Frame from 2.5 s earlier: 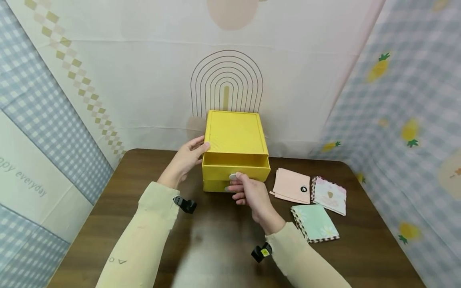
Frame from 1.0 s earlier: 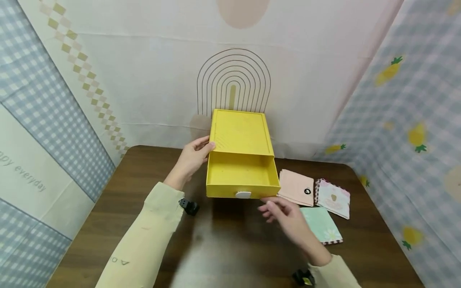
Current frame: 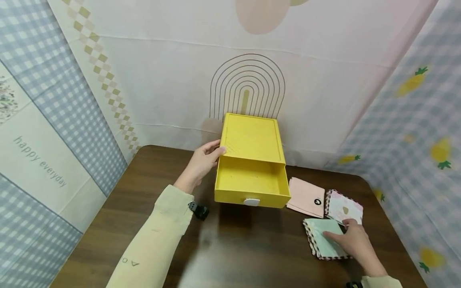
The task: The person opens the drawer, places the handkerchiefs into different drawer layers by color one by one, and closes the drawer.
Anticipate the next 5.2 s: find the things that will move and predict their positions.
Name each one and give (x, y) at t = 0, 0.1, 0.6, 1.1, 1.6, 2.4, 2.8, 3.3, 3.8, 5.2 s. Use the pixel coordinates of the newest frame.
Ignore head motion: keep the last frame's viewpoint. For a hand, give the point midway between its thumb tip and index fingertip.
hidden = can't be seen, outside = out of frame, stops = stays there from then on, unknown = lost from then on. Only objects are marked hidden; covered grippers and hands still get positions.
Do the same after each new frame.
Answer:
mint green handkerchief: (324, 238) (324, 238) (327, 238) (326, 238) (325, 237) (338, 220) (335, 185) (296, 165) (257, 167) (248, 178)
right hand: (335, 226) (334, 227) (333, 231) (332, 229) (330, 227) (341, 210) (341, 179) (300, 153) (260, 156) (262, 170)

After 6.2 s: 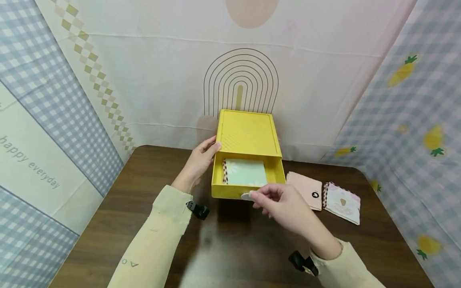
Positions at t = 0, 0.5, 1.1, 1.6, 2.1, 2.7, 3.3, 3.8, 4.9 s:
yellow drawer with white handle: (248, 189) (249, 190) (250, 189) (249, 185) (249, 178) (248, 165) stops
right hand: (254, 197) (250, 202) (250, 201) (249, 197) (248, 188) (247, 174) (247, 165) (247, 174) (244, 186)

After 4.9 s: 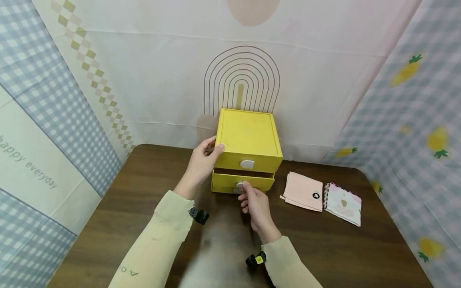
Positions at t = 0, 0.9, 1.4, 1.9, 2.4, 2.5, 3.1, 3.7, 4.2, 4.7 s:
yellow drawer with white handle: (243, 180) (244, 187) (243, 190) (240, 192) (239, 194) (238, 193) stops
right hand: (243, 186) (244, 201) (244, 207) (243, 207) (241, 212) (241, 213) (278, 216) (316, 186) (318, 187) (314, 192)

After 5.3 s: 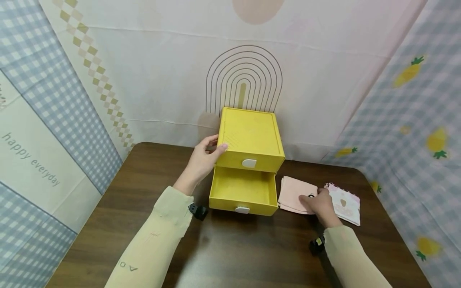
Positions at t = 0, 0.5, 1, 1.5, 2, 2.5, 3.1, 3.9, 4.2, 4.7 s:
pink handkerchief with black emblem: (297, 195) (297, 194) (305, 191) (319, 175) (295, 176) (251, 178) (243, 182) (241, 185) (236, 184) (235, 184)
right hand: (312, 192) (314, 189) (315, 182) (327, 166) (304, 165) (261, 168) (252, 176) (256, 179) (251, 183) (253, 182)

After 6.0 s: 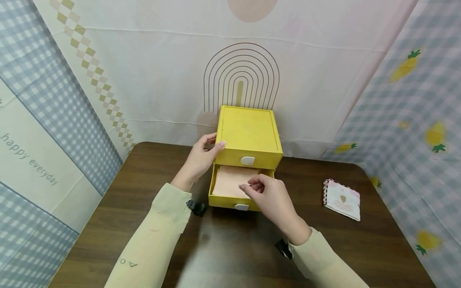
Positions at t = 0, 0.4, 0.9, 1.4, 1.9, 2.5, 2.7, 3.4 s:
yellow drawer with white handle: (242, 201) (242, 201) (242, 200) (244, 201) (245, 197) (245, 197) (245, 196) (243, 180)
right hand: (245, 188) (237, 210) (239, 213) (237, 210) (237, 207) (237, 207) (239, 205) (239, 189)

